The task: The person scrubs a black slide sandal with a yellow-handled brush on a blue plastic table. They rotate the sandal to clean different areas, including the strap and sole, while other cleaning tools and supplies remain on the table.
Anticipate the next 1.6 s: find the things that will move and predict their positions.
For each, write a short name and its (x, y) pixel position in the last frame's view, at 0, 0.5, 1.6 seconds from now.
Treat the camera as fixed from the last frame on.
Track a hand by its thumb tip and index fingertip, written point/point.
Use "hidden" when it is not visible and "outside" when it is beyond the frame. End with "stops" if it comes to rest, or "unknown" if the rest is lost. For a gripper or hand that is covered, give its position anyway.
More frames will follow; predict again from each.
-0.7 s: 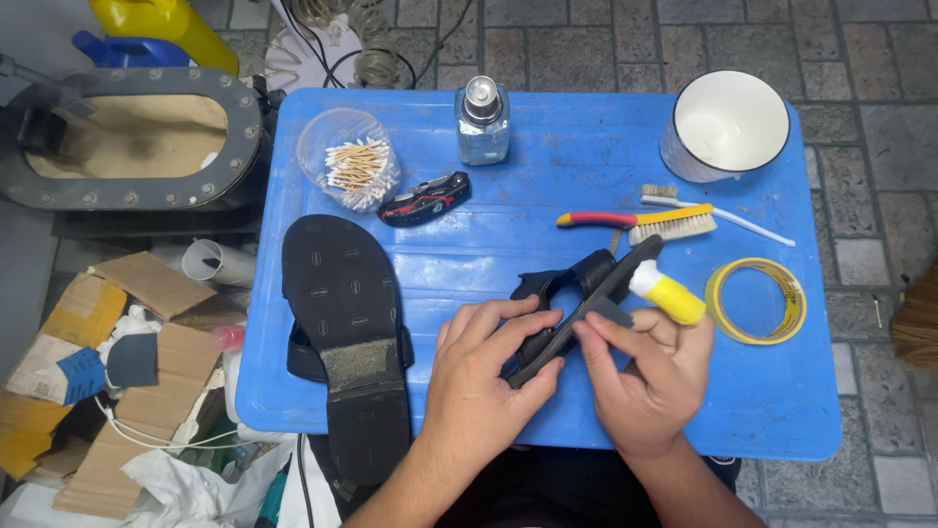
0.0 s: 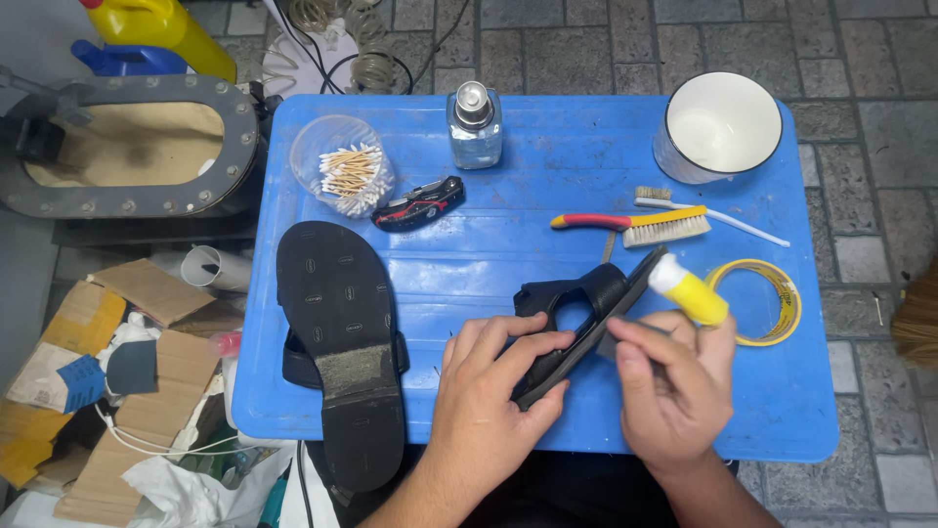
small dark gray sandpaper piece: (611, 342) (591, 363) (616, 376)
right hand: (618, 344)/(617, 324) (576, 369)/(588, 350) (606, 371)/(625, 357)

